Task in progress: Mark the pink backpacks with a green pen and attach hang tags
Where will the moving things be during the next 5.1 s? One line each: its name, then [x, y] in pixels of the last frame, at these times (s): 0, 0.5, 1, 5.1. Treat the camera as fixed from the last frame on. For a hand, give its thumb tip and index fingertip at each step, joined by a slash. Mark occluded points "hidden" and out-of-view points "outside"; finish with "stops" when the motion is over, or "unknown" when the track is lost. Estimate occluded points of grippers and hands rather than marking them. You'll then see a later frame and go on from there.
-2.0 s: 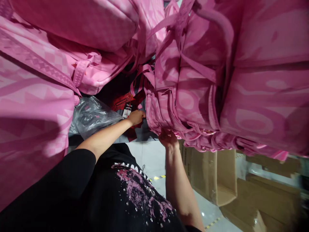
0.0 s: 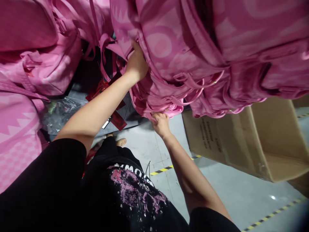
left hand: [139, 65]/[139, 41] [136, 72]/[142, 52] [134, 116]/[140, 113] [146, 106]/[145, 108]
right hand: [152, 120]/[151, 118] [144, 120]/[144, 112] [145, 115]/[145, 109] [144, 104]/[145, 104]

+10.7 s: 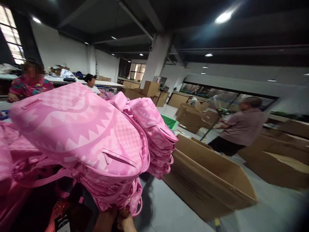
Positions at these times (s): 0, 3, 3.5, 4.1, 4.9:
red and black hang tag set with barcode: hidden [106, 229] [108, 224] [107, 221] [107, 221]
red and black hang tag set with barcode: [63, 222] [63, 222] [63, 222] [63, 211] [59, 226]

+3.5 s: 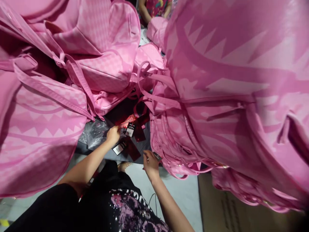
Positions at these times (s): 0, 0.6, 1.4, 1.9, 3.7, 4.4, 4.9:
red and black hang tag set with barcode: [130, 129] [133, 122] [130, 127] [131, 126] [130, 126] [127, 126] [128, 123]
left hand: [120, 130]/[122, 129] [130, 116]/[130, 115] [135, 114]/[132, 114] [132, 116]/[134, 114] [137, 119]/[134, 120] [133, 115]/[130, 117] [136, 115]/[139, 113]
right hand: [146, 155]/[143, 152] [134, 127]/[133, 128] [133, 119]/[133, 118] [134, 117]/[133, 118] unknown

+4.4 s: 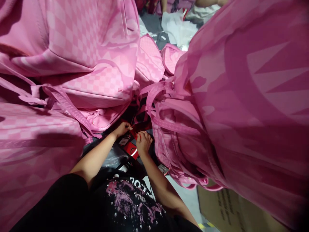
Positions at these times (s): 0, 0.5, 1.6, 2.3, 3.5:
left hand: [133, 128]/[130, 131] [137, 132]/[140, 127] [151, 151]/[150, 151] [151, 149]/[150, 146] [160, 161]/[160, 162]
right hand: [138, 136]/[137, 133] [147, 146]/[143, 144] [165, 169]/[163, 161] [164, 163]/[163, 157] [159, 165]/[160, 169]

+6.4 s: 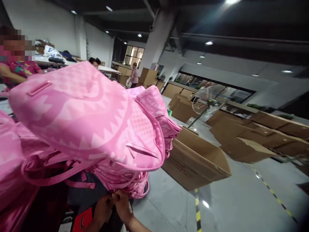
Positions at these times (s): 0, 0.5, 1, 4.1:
right hand: [113, 194]/[113, 200] [119, 176]/[118, 173] [115, 182]/[114, 183] [113, 194]/[112, 194]

